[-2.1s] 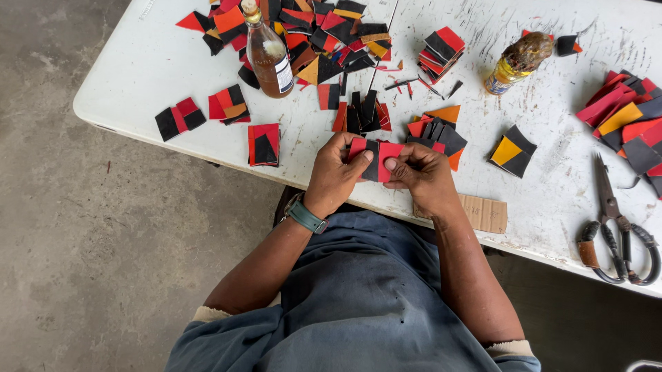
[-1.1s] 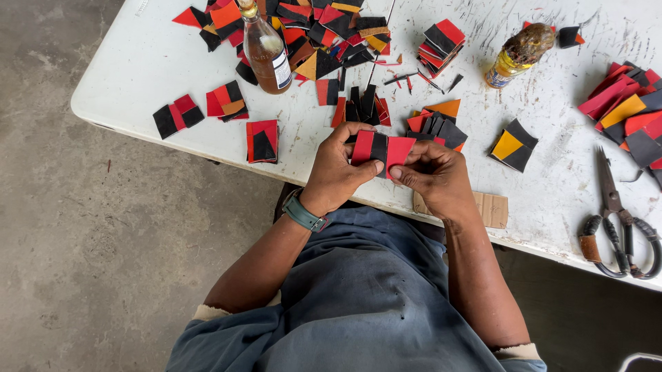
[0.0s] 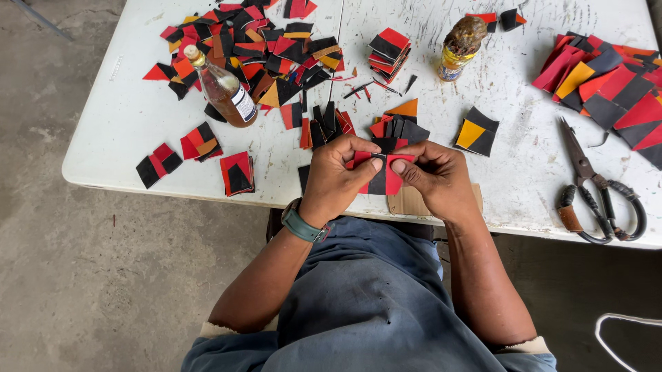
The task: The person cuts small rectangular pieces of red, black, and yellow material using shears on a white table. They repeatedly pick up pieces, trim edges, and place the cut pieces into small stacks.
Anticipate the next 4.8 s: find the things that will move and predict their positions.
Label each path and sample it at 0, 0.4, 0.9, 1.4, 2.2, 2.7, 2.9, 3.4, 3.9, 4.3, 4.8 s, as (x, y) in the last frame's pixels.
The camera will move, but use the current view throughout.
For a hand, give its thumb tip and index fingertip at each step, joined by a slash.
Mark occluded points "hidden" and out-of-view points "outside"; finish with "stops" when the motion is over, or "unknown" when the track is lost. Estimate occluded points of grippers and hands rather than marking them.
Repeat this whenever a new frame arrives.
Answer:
red patch with black center stripe: (380, 174) (379, 175) (380, 171) (388, 168) (418, 192) (418, 195) (429, 204) (472, 133) stops
two-part red and black patch: hidden hidden hidden hidden hidden hidden hidden (391, 154) (391, 154) (392, 142) (348, 141)
cardboard template strip: (424, 203) (424, 203) (424, 203) (424, 203) (424, 203) (424, 203) (424, 203) (435, 189) (417, 194) stops
left hand: (380, 162)/(378, 149) (382, 160)/(382, 150) (378, 157)/(377, 145) (387, 177)/(380, 149) (407, 183)/(413, 174) (409, 179)/(418, 175) (411, 191)/(420, 183) (401, 219)/(401, 200) (327, 189)/(323, 175) (388, 158)/(381, 128) (342, 140)/(335, 132)
right hand: (395, 164)/(395, 159) (398, 164)/(397, 158) (387, 161)/(390, 158) (394, 184)/(398, 174) (430, 246)/(424, 208) (440, 241)/(443, 212) (443, 215)/(451, 190) (481, 138)/(498, 116) (519, 125)/(540, 107) (401, 158)/(409, 135) (404, 177)/(407, 149)

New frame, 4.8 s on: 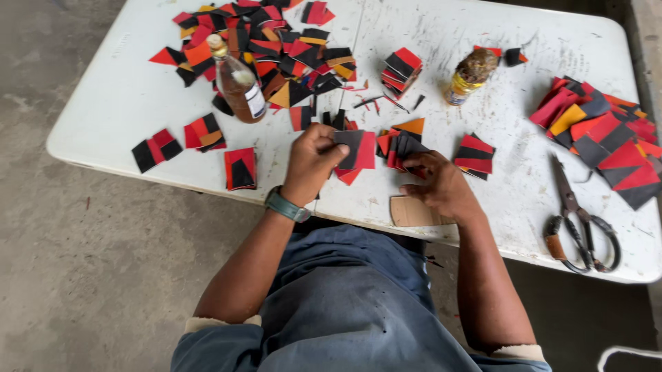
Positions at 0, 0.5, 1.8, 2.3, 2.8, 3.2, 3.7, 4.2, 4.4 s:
two-part red and black patch: (354, 150) (322, 152) (340, 173) (296, 172) (278, 172) (296, 176) (281, 172) stops
left hand: (345, 149)/(339, 140) (318, 155)/(317, 144) (342, 184)/(338, 170) (295, 158)/(300, 157) (287, 163)/(285, 153) (288, 163)/(300, 155) (260, 155)/(282, 152) stops
right hand: (401, 192)/(406, 165) (415, 175)/(416, 157) (361, 174)/(363, 156) (415, 159)/(416, 162) (427, 141)/(424, 166) (386, 161)/(389, 151) (368, 118)/(366, 107) (328, 141)/(323, 118) (335, 143)/(323, 128)

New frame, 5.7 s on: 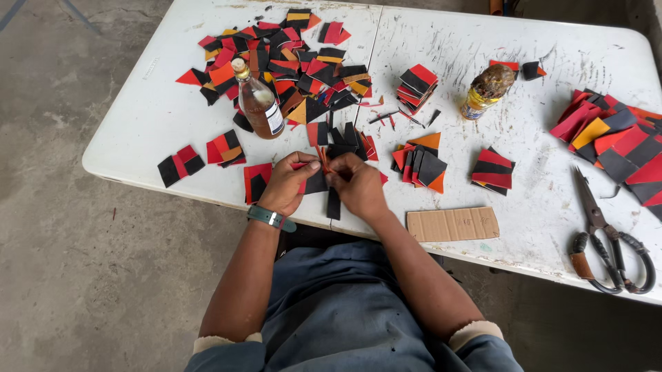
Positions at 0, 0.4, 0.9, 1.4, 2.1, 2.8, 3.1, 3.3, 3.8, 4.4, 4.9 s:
two-part red and black patch: (312, 179) (313, 176) (346, 147) (356, 143) (365, 173) (364, 183) (365, 185) (364, 186) (367, 185) (380, 177) (384, 171)
small orange-red piece: hidden (371, 146) (374, 147) (410, 119) (393, 174) (397, 184) (392, 187) (391, 187) (390, 188) (407, 179) (417, 178)
left hand: (317, 165)/(317, 162) (320, 172)/(315, 165) (347, 130)/(349, 127) (361, 133)/(363, 125) (373, 172)/(376, 157) (376, 182)/(381, 167) (375, 180)/(380, 167) (374, 181)/(379, 168) (378, 178)/(377, 153) (390, 175)/(382, 139) (396, 194)/(395, 162)
right hand: (327, 176)/(331, 167) (381, 135)/(377, 123) (381, 142)/(381, 128) (414, 131)/(421, 118) (392, 175)/(393, 165) (401, 177)/(397, 170) (395, 180)/(394, 176) (392, 181)/(392, 176) (392, 178)/(392, 178) (405, 192)/(405, 174) (418, 196)/(420, 186)

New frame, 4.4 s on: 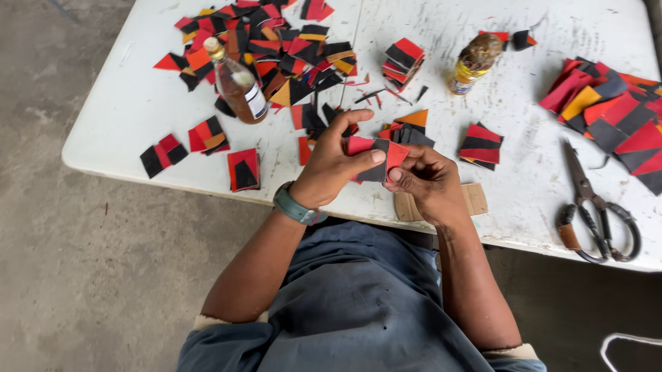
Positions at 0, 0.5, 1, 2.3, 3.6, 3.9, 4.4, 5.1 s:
two-part red and black patch: (368, 158) (371, 152) (375, 151) (377, 144) (400, 186) (427, 156) (397, 154) (410, 181)
small orange-red piece: (396, 158) (405, 157) (406, 157) (410, 148) (419, 192) (441, 183) (404, 182) (405, 205)
large metal shears: (586, 195) (586, 195) (586, 195) (586, 195) (586, 195) (586, 195) (581, 198) (527, 239)
left hand: (378, 155)/(369, 119) (385, 174)/(382, 142) (387, 172)/(381, 141) (395, 169)/(389, 137) (410, 174)/(408, 172) (426, 177)/(424, 150) (393, 173)/(399, 146) (408, 189)/(415, 159)
right hand: (395, 172)/(394, 154) (407, 176)/(410, 165) (405, 173)/(407, 171) (405, 166)/(408, 157) (416, 178)/(418, 182) (457, 168)/(454, 173) (576, 233)/(603, 215) (486, 257)/(494, 250)

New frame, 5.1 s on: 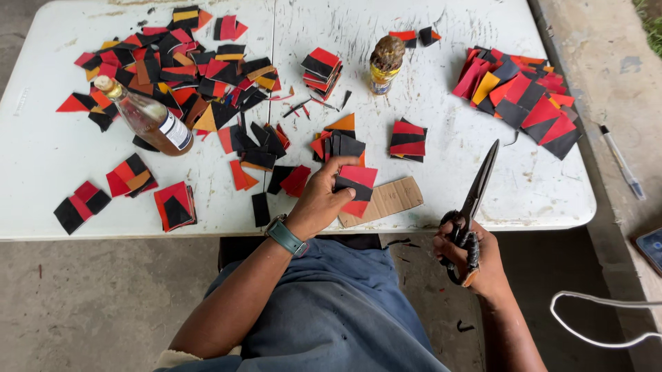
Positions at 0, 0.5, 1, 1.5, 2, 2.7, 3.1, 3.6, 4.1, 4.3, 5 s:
two-part red and black patch: (355, 183) (358, 207) (351, 191) (351, 183) (313, 175) (322, 206) (320, 205) (319, 207) (318, 207) (318, 209) (319, 191)
small orange-red piece: (354, 208) (366, 227) (372, 204) (375, 187) (331, 159) hidden hidden hidden hidden hidden (342, 178)
large metal shears: (465, 219) (467, 225) (521, 198) (521, 175) (508, 167) stops
cardboard template strip: (385, 199) (385, 199) (385, 199) (385, 199) (367, 188) (357, 202) (354, 204) (350, 205) (351, 203) (349, 203) (365, 202)
left hand: (354, 192)/(355, 161) (354, 207)/(344, 197) (345, 194)/(341, 172) (347, 188)/(345, 174) (299, 167)/(305, 161) (322, 181)/(343, 184) (319, 183)/(339, 184) (319, 182)/(340, 184) (321, 184)/(338, 186) (326, 190)/(340, 187) (316, 180)/(328, 178)
right hand: (439, 242)/(445, 234) (439, 243)/(447, 241) (498, 222)/(512, 218) (513, 205)/(538, 193) (394, 195)/(424, 177) (398, 196)/(400, 180) (391, 198)/(395, 180) (390, 199)/(394, 182) (389, 197)/(394, 181) (387, 198)/(391, 178) (398, 197)/(401, 182)

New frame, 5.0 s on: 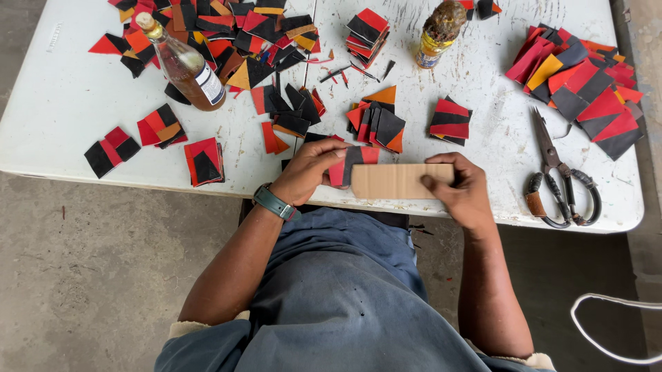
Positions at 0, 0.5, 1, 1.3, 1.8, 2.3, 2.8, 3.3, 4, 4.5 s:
two-part red and black patch: (344, 165) (350, 163) (342, 180) (342, 172) (323, 157) (345, 186) (327, 161) (251, 166) (260, 160) (260, 161)
small orange-red piece: (369, 155) (373, 156) (377, 157) (380, 157) (347, 152) (369, 176) (397, 132) (350, 81) (354, 82) (356, 83)
left hand: (342, 154)/(355, 153) (346, 141)/(369, 160) (344, 139)/(370, 163) (350, 153)/(361, 155) (319, 139)/(329, 139) (358, 159)/(361, 159) (320, 150)/(321, 139) (253, 159)/(251, 149) (220, 148)/(252, 138) (218, 147)/(252, 140)
right hand: (424, 181)/(429, 167) (416, 180)/(420, 166) (415, 179)/(420, 165) (416, 181)/(420, 167) (417, 174)/(438, 147) (366, 173)/(364, 169) (405, 125)/(410, 115) (353, 80)/(354, 62) (321, 118)/(318, 104) (330, 130)/(323, 114)

